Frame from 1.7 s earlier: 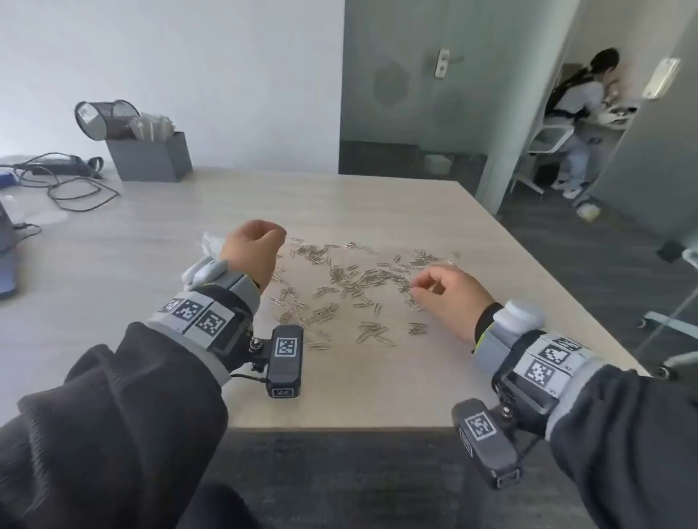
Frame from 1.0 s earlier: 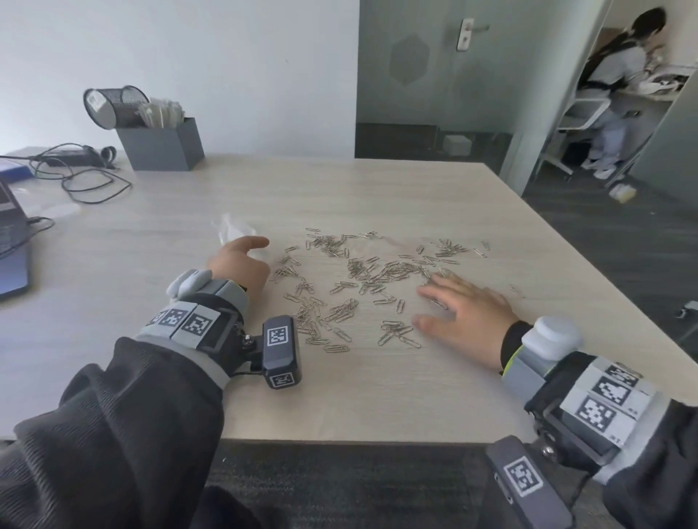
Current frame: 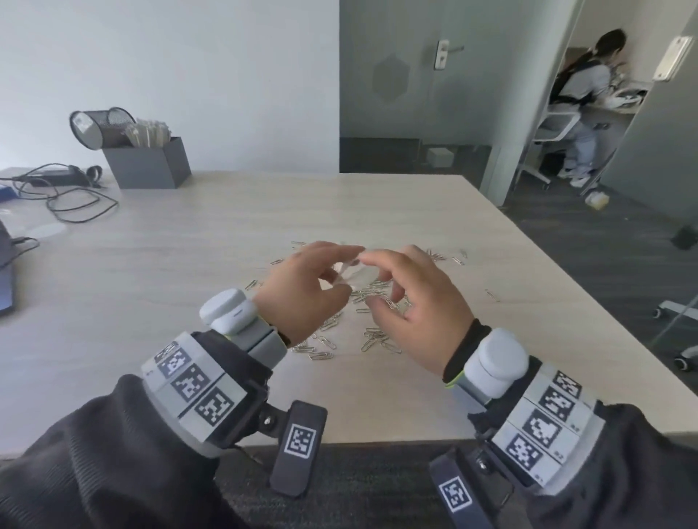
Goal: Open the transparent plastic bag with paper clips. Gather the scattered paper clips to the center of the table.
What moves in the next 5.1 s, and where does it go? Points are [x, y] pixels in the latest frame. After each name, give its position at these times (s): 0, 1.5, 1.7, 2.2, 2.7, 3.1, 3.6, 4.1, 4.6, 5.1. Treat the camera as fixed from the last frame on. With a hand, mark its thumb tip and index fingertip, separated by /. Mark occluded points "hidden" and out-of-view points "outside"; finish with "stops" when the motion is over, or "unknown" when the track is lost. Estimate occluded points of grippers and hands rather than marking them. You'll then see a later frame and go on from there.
transparent plastic bag: [349, 273] [376, 279] [378, 281] [365, 283] [365, 280] [380, 279] [354, 302] [297, 300] [315, 296] [324, 296]
pile of metal paper clips: [362, 305] [362, 305] [362, 305] [362, 305] [362, 305] [362, 305] [362, 305] [362, 305] [371, 298] [381, 300]
left hand: [345, 285]/[366, 248] [317, 245]/[334, 252] [330, 257]/[329, 254] [318, 252]/[323, 270] [304, 263]/[317, 268] [376, 325]/[375, 231] [375, 329]/[356, 300] [324, 321]/[308, 283] [353, 308]/[341, 286] [365, 309]/[354, 280]
right hand: [372, 295]/[362, 256] [439, 266]/[421, 254] [437, 268]/[420, 277] [416, 273]/[402, 262] [433, 255]/[404, 258] [441, 234]/[373, 258] [373, 313]/[364, 309] [458, 251]/[444, 262] [433, 259]/[402, 285] [430, 270]/[422, 274]

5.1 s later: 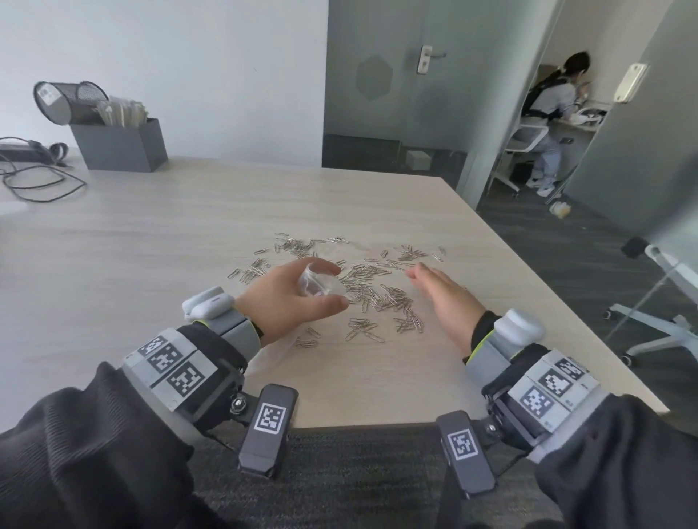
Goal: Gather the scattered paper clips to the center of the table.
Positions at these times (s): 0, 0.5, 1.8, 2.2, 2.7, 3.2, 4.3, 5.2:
transparent plastic bag: [313, 284] [311, 280] [249, 282] [266, 290] [310, 325] [322, 314] [336, 315] [329, 301]
pile of metal paper clips: [369, 289] [360, 300] [309, 307] [301, 308] [321, 290] [302, 279] stops
left hand: [352, 299]/[340, 270] [342, 286]/[332, 267] [281, 286]/[283, 273] [302, 294]/[299, 279] [335, 345]/[331, 305] [361, 332]/[337, 298] [358, 328]/[340, 304] [357, 314]/[330, 293]
right hand: [413, 263]/[405, 268] [379, 302]/[361, 281] [317, 355]/[353, 286] [303, 334]/[332, 311] [327, 312]/[346, 318] [360, 275]/[378, 305] [343, 258]/[343, 282] [348, 266]/[331, 284]

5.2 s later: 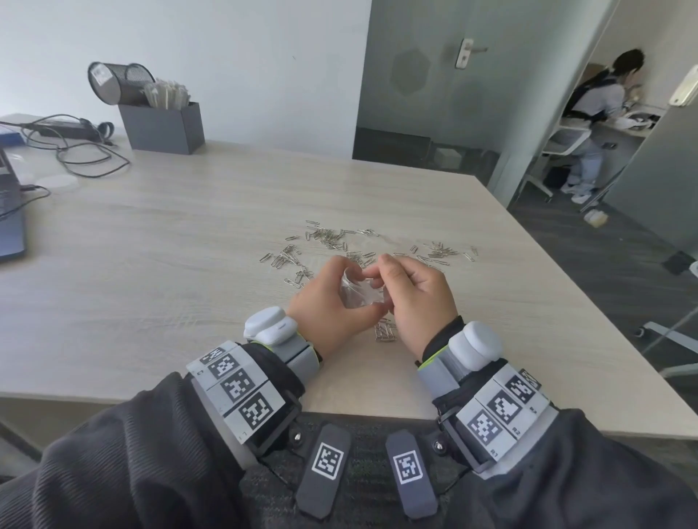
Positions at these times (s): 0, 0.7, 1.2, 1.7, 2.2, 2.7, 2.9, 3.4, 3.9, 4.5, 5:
transparent plastic bag: [361, 290] [307, 280] [304, 274] [310, 274] [306, 273] [304, 270] [299, 267] [272, 263] stops
pile of metal paper clips: [354, 254] [361, 282] [362, 278] [364, 280] [361, 279] [356, 285] [350, 287] [348, 291] [351, 295] [342, 298] [348, 300]
left hand: [389, 306]/[361, 283] [336, 280]/[318, 268] [335, 272]/[318, 263] [335, 275]/[322, 266] [333, 273]/[320, 265] [330, 271]/[319, 264] [330, 269]/[315, 261] [299, 264]/[291, 257] [294, 262]/[287, 256] stops
right hand: [383, 256]/[365, 274] [381, 330]/[392, 331] [496, 204]/[463, 222] [468, 215]/[468, 231] [421, 246]/[422, 241] [377, 273]/[367, 258] [363, 280]/[349, 267] [369, 209]/[369, 218] [337, 227]/[341, 226] [355, 239]/[338, 272] [328, 208]/[308, 215]

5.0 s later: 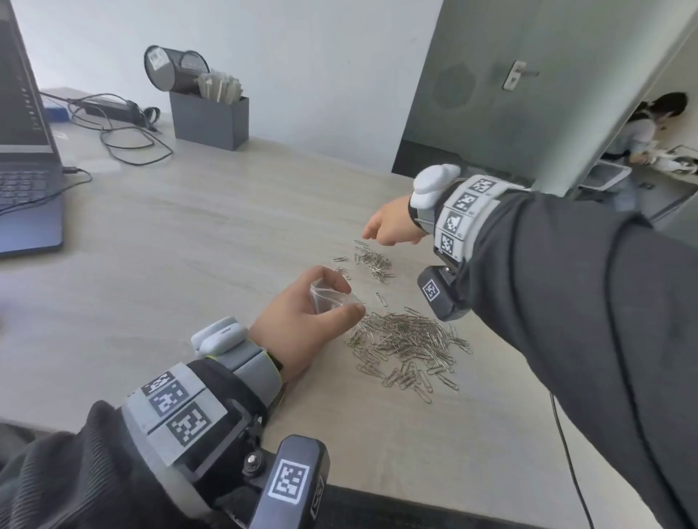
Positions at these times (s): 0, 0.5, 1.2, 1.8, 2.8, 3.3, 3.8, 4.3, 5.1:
transparent plastic bag: [332, 299] [332, 299] [329, 296] [325, 293] [324, 294] [281, 271] stops
pile of metal paper clips: [404, 342] [403, 342] [402, 345] [387, 345] [394, 351] [394, 361] [396, 368] [403, 360] [404, 345]
left hand: [363, 306]/[347, 294] [364, 306]/[348, 296] [364, 304]/[350, 292] [355, 297]/[342, 288] [355, 293]/[341, 288] [314, 272]/[305, 266] [316, 276]/[309, 269] stops
right hand: [391, 236]/[364, 237] [392, 266]/[369, 259] [408, 274]/[374, 265] [358, 277]/[332, 269] [364, 305]/[342, 310] [350, 324]/[314, 302] [367, 364]/[327, 333] [349, 319]/[329, 301] [445, 275]/[424, 267]

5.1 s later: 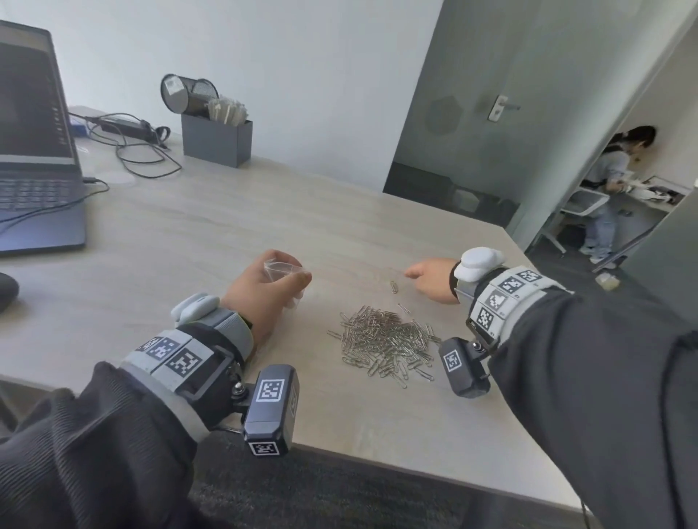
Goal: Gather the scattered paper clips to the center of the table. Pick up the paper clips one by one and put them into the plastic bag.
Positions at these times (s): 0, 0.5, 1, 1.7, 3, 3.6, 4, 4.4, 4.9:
transparent plastic bag: [282, 273] [283, 274] [304, 282] [352, 279] [368, 302] [343, 273] [350, 280] [352, 284] [358, 288]
small bunch of paper clips: hidden hidden hidden hidden hidden hidden [385, 321] [402, 315] [410, 295]
left hand: [308, 274]/[302, 272] [310, 277]/[305, 274] [325, 289]/[319, 286] [384, 286]/[376, 276] [391, 325]/[392, 277] [366, 290]/[366, 255] [374, 297]/[372, 264] [372, 300]/[375, 269] [381, 307]/[380, 269]
right hand: [422, 280]/[405, 273] [409, 309]/[389, 299] [428, 334]/[425, 321] [407, 347]/[408, 317] [400, 294]/[401, 292] [391, 296]/[395, 290] [367, 342]/[367, 318] [388, 322]/[386, 316] [400, 297]/[403, 290]

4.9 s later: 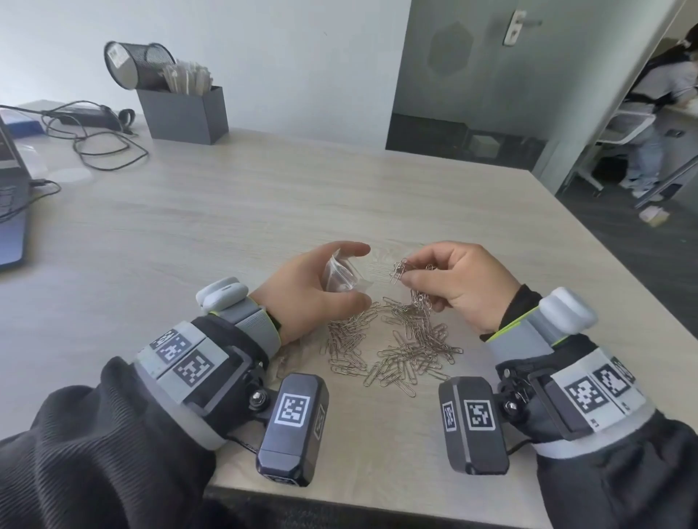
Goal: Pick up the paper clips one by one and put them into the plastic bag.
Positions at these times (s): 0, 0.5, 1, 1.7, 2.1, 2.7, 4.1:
pile of metal paper clips: [393, 344] [393, 344] [393, 344] [393, 344] [393, 344] [387, 345] [366, 333]
small bunch of paper clips: [412, 275] [374, 236] [370, 253] [363, 268] hidden hidden hidden
left hand: [373, 298]/[371, 248] [380, 303]/[370, 243] [373, 290]/[371, 251] [365, 306]/[373, 271] [370, 295]/[373, 246] [364, 285]/[367, 237] [360, 282]/[361, 243]
right hand: [400, 279]/[404, 270] [366, 230]/[369, 221] [355, 252]/[360, 244] [346, 279]/[335, 271] [362, 250]/[358, 247] [434, 355]/[446, 331] [382, 328]/[383, 311]

